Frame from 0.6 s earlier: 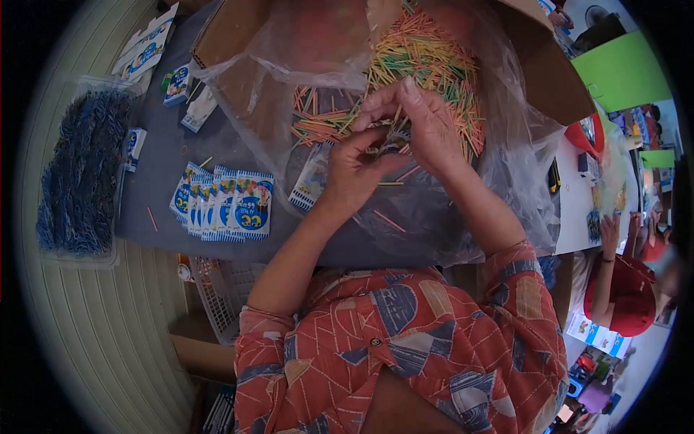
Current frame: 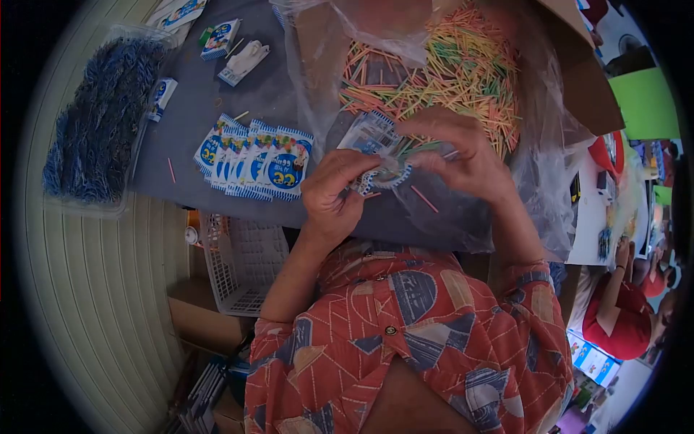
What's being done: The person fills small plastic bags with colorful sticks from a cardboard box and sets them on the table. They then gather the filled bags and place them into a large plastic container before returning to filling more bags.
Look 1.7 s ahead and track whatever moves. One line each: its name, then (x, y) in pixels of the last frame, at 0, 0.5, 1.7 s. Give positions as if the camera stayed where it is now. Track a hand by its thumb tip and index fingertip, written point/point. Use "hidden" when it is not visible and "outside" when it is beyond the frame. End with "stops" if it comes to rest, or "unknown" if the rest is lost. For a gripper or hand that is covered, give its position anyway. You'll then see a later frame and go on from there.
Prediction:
small blue and white plastic bag: (384, 176) (285, 155) (296, 165)
left hand: (365, 183)/(374, 160) (290, 172)/(283, 151) (353, 208)/(354, 204)
right hand: (415, 150)/(410, 118) (467, 128)/(462, 111) (517, 107)/(515, 91)

